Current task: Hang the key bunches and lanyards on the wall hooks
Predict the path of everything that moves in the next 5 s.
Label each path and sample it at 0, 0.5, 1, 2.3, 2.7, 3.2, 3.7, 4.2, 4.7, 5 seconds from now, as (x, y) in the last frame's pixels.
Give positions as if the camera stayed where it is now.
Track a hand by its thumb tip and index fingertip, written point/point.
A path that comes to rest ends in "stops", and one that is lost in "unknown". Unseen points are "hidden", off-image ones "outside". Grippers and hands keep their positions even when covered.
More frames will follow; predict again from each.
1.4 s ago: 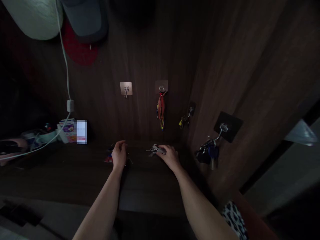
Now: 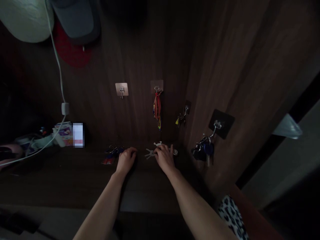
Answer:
small bunch of metal keys: (150, 154) (146, 152) (143, 149) (143, 154) (157, 144) (173, 123) (180, 118) (182, 119) (178, 120) (178, 120)
left hand: (135, 153)/(138, 151) (144, 157)/(146, 154) (141, 149)/(141, 149) (142, 150)/(142, 150) (143, 157)/(146, 156) (143, 157)/(145, 158) (143, 157)/(145, 158) (143, 157)/(145, 158) (143, 157)/(145, 158) (140, 155)/(143, 155)
right hand: (156, 154)/(153, 154) (146, 153)/(146, 154) (148, 147)/(146, 148) (144, 152)/(142, 153) (157, 140)/(157, 140) (175, 118)/(175, 119) (180, 115)/(179, 116) (183, 125)/(182, 125) (170, 139)/(171, 139) (162, 143)/(163, 142)

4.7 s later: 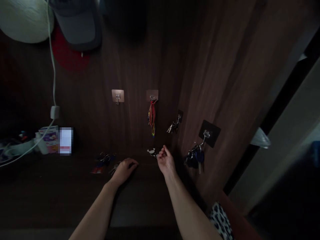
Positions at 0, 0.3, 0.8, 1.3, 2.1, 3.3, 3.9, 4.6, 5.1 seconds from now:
bunch of silver keys: (114, 169) (114, 169) hidden hidden (129, 170) (138, 161) (146, 159) (153, 151) (170, 127)
left hand: (136, 165)/(138, 166) (133, 162)/(136, 162) (120, 154)/(122, 153) (120, 162)/(121, 162) (131, 158)/(131, 160) (134, 156)/(133, 155) (134, 166)/(136, 166) stops
right hand: (163, 147)/(165, 146) (156, 150)/(157, 149) (143, 157)/(142, 158) (141, 159)/(141, 160) (141, 161)/(138, 162) (139, 158)/(139, 160) (147, 151)/(145, 156) (156, 144)/(156, 147) (170, 122)/(170, 125)

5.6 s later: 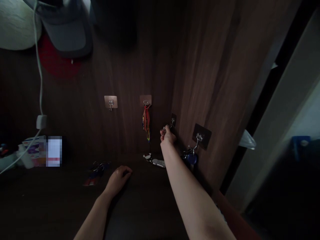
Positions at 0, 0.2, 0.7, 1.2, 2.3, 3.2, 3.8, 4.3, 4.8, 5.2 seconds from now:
key ring with red tag: (90, 181) (90, 181) (90, 181) hidden hidden (113, 174) hidden hidden hidden hidden
key bunch with blue fob: (98, 169) (98, 169) (98, 169) hidden hidden (122, 173) (123, 172) (122, 167) (127, 164) (131, 161)
left hand: (129, 174)/(132, 174) (129, 174)/(132, 174) (129, 173)/(132, 173) (129, 173)/(132, 173) (111, 171)/(107, 164) (102, 163)/(106, 157) (115, 163)/(115, 164) (118, 156)/(121, 158) (124, 158)/(126, 156) (127, 160)/(129, 158)
right hand: (166, 126)/(165, 129) (167, 126)/(165, 130) (167, 137)/(167, 137) (157, 154)/(158, 154) (162, 155)/(162, 155) (160, 160)/(156, 156) (157, 160)/(153, 158) (142, 161)/(139, 161) (137, 155)/(134, 155) (142, 150)/(141, 150)

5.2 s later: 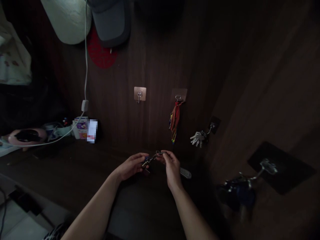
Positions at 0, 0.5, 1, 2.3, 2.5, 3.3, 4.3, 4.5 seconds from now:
key bunch with blue fob: (150, 161) (146, 162) (143, 161) (143, 162) (145, 163) (147, 165) (146, 169) (145, 170)
left hand: (145, 158)/(148, 156) (144, 157)/(142, 154) (141, 152)/(137, 151) (140, 154)/(137, 150) (142, 155)/(140, 151) (143, 158)/(142, 152) (145, 158)/(145, 158) (139, 154)/(141, 153)
right hand: (164, 152)/(162, 152) (164, 151)/(163, 150) (160, 152)/(159, 154) (155, 160)/(152, 160) (152, 159)/(150, 162) (155, 158)/(155, 161) (154, 158)/(149, 157) (161, 156)/(156, 156)

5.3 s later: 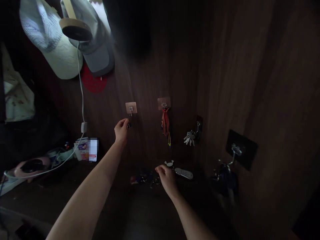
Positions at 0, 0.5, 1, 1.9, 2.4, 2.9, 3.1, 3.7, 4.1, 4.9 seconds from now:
small dark key on a ring: (129, 124) (130, 117) (132, 121) stops
key bunch with blue fob: (147, 178) (147, 178) (147, 178) (147, 178) (147, 178) (145, 178) (146, 177) (132, 177) (132, 174) (137, 179)
left hand: (129, 120)/(128, 120) (129, 116)/(129, 116) (132, 124)/(130, 123) (132, 163)/(132, 161) (136, 169)/(137, 168) (143, 183)/(146, 176) (144, 180)/(144, 178) (129, 160)/(129, 164) (128, 159)/(131, 158) (137, 163)/(139, 160)
right hand: (158, 166)/(155, 170) (158, 167)/(154, 171) (158, 167)/(154, 171) (157, 167)/(154, 171) (158, 169)/(155, 173) (160, 169)/(156, 172) (160, 168)/(157, 172) (158, 170)/(155, 172) (154, 171)/(151, 173) (144, 174)/(142, 177)

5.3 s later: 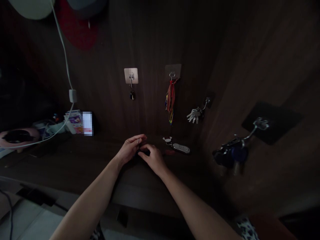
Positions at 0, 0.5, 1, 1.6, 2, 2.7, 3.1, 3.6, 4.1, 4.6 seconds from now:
key ring with red tag: (170, 152) (145, 147) (136, 152) (139, 156) (141, 158) (148, 151) (149, 150) (151, 144) (145, 141) (135, 126)
key bunch with blue fob: (141, 150) (149, 154) (150, 155) (147, 160) stops
left hand: (141, 140)/(143, 136) (132, 133)/(135, 131) (129, 133)/(136, 131) (139, 138)/(144, 138) (145, 143)/(150, 147) (147, 152)/(150, 145) (146, 155)/(150, 143) (145, 146)/(148, 140) (142, 138)/(142, 140) (133, 114)/(133, 116)
right hand: (140, 152)/(140, 150) (151, 142)/(152, 144) (149, 146)/(149, 148) (147, 146)/(146, 145) (148, 143)/(147, 144) (162, 136)/(162, 137) (165, 135)/(165, 136) (158, 137)/(156, 139) (151, 140)/(149, 139) (158, 139)/(155, 140)

